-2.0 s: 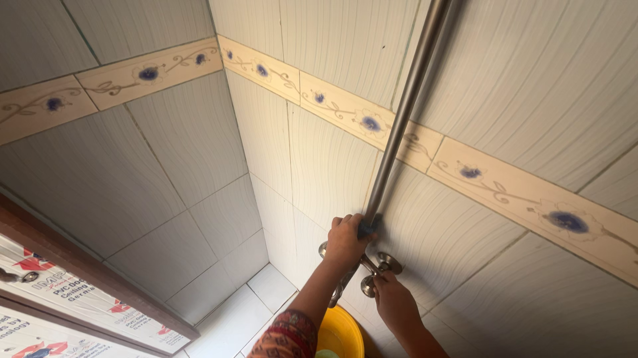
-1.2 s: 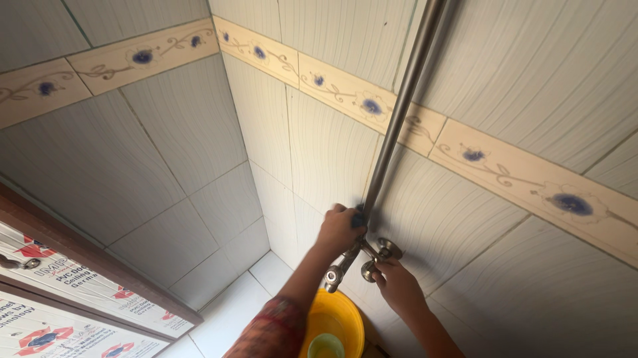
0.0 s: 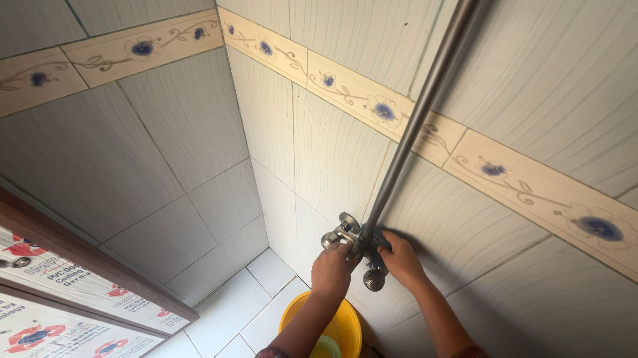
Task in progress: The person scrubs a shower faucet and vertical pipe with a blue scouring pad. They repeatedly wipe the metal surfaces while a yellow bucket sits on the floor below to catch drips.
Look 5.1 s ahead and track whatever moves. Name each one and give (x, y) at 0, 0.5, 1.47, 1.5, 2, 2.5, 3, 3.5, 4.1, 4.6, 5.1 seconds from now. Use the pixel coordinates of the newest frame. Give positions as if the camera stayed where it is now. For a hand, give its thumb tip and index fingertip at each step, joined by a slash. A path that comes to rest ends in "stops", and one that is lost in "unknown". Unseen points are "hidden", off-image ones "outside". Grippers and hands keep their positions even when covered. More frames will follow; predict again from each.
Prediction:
blue scouring pad: (378, 247) (374, 247) (363, 248) (365, 250) (367, 245) (367, 239) (369, 247) (368, 244) (363, 261) (361, 251) (358, 253)
left hand: (354, 260)/(350, 242) (354, 261)/(350, 244) (351, 261)/(348, 244) (351, 261)/(348, 244) (344, 270)/(349, 248) (329, 297)/(338, 272) (329, 298)/(339, 271) (330, 295)/(340, 271) (335, 287)/(337, 286) (352, 266)/(351, 241) (351, 268)/(349, 243)
right hand: (381, 249)/(377, 237) (370, 253)/(375, 248) (366, 255)/(369, 247) (367, 255)/(371, 247) (366, 260)/(367, 252) (365, 256)/(367, 253) (364, 256)/(370, 254) (363, 259)/(368, 258) (363, 258)/(369, 255) (362, 260)/(364, 254) (359, 257)/(363, 253)

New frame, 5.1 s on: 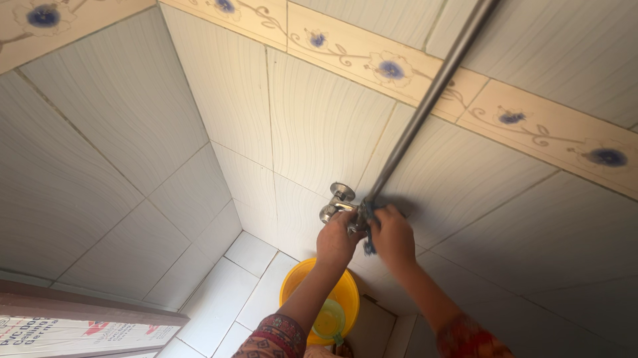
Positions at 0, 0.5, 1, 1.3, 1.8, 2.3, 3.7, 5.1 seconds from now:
blue scouring pad: (369, 221) (367, 217) (369, 218) (365, 213) (357, 203) (365, 237) (358, 214) (321, 215)
left hand: (365, 236)/(356, 212) (364, 234)/(357, 211) (363, 236)/(357, 214) (355, 230)/(349, 217) (345, 244)/(340, 235) (340, 236)/(347, 228) (356, 221)/(360, 214) (351, 231)/(355, 219)
right hand: (371, 224)/(373, 220) (368, 230)/(371, 224) (373, 231)/(373, 230) (363, 236)/(360, 229) (347, 215)/(347, 209) (370, 229)/(376, 218) (361, 235)/(364, 225) (361, 233)/(366, 218)

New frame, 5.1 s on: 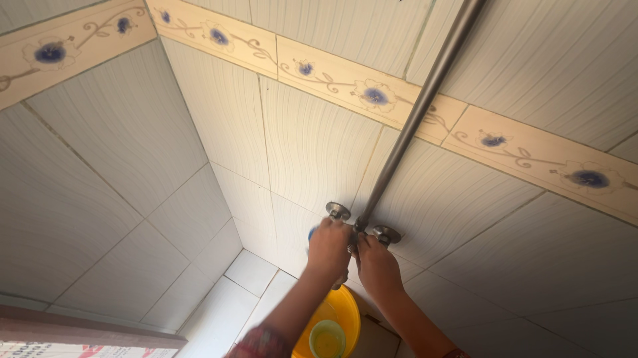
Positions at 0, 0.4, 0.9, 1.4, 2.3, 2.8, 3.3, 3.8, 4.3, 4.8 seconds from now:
blue scouring pad: (315, 234) (344, 222) (337, 234) (336, 236) (351, 245) (346, 255) (347, 256) (345, 257) (353, 239) (355, 235)
left hand: (346, 249)/(349, 237) (345, 228)/(345, 219) (340, 233)/(338, 228) (339, 239)/(338, 230) (342, 259)/(349, 238) (335, 245)/(342, 249) (346, 265)/(339, 258) (347, 267)/(340, 259) (348, 255)/(349, 237) (370, 248)/(355, 234)

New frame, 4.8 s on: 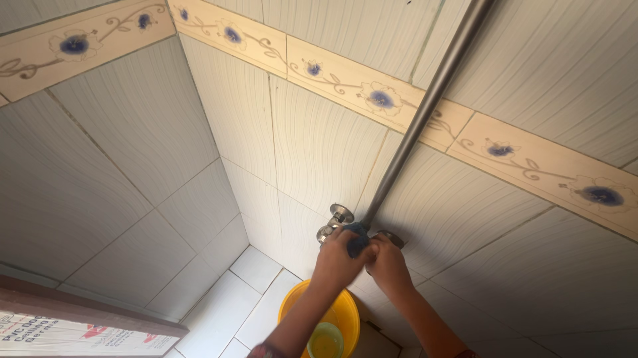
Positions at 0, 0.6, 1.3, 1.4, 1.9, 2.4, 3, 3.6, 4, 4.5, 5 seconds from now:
blue scouring pad: (356, 238) (337, 245) (354, 241) (357, 236) (356, 231) (357, 234) (349, 226) (348, 223) (348, 223) (347, 222) (349, 227)
left hand: (370, 252)/(356, 237) (336, 233)/(336, 233) (353, 247)/(352, 236) (351, 236)/(353, 229) (356, 236)/(354, 228) (353, 241)/(353, 236) (349, 233)/(346, 228) stops

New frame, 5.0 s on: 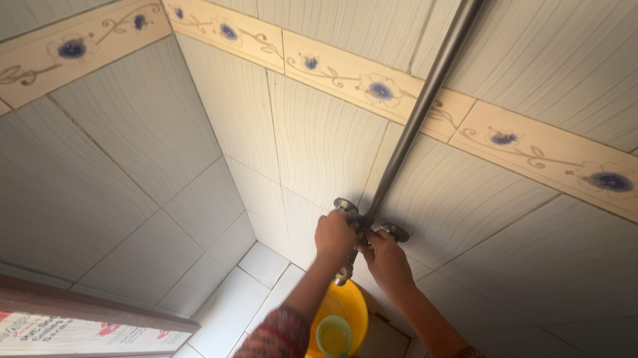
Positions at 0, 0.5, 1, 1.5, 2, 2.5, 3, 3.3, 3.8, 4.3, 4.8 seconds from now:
blue scouring pad: (353, 222) (355, 223) (375, 181) (369, 181) (340, 218) (307, 240) (309, 225) (311, 230) (311, 226) (316, 222) (317, 224)
left hand: (354, 225)/(351, 222) (352, 230)/(352, 228) (384, 193)/(374, 165) (379, 199)/(369, 185) (346, 209)/(348, 204) (296, 235)/(304, 225) (330, 228)/(334, 223) (335, 239)/(337, 229) (317, 236)/(321, 232) (339, 239)/(341, 228) (333, 234)/(337, 229)

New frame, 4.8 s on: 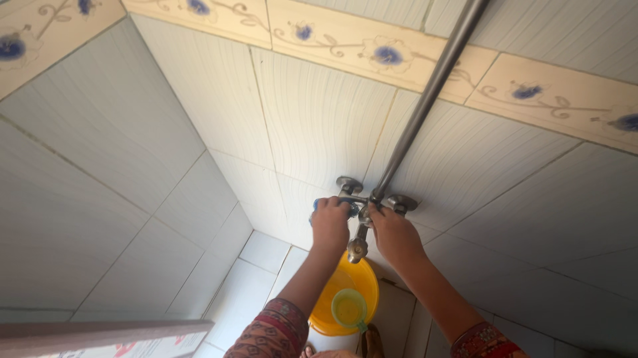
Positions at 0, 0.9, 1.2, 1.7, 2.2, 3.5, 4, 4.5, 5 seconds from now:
blue scouring pad: (323, 205) (338, 200) (342, 202) (320, 209) (322, 208) (334, 189) (342, 182) (341, 182) (324, 244)
left hand: (341, 212)/(345, 207) (333, 203)/(336, 198) (337, 211)/(341, 202) (346, 216)/(349, 206) (342, 216)/(346, 208) (336, 194)/(332, 188) (341, 188)/(338, 182) (352, 193)/(358, 186) (316, 232)/(320, 232)
right hand: (371, 223)/(371, 204) (371, 223)/(372, 204) (371, 224)/(372, 203) (372, 224)/(373, 203) (371, 224)/(372, 205) (370, 224)/(372, 205) (369, 225)/(370, 207) (369, 225)/(371, 206) (359, 245)/(372, 240)

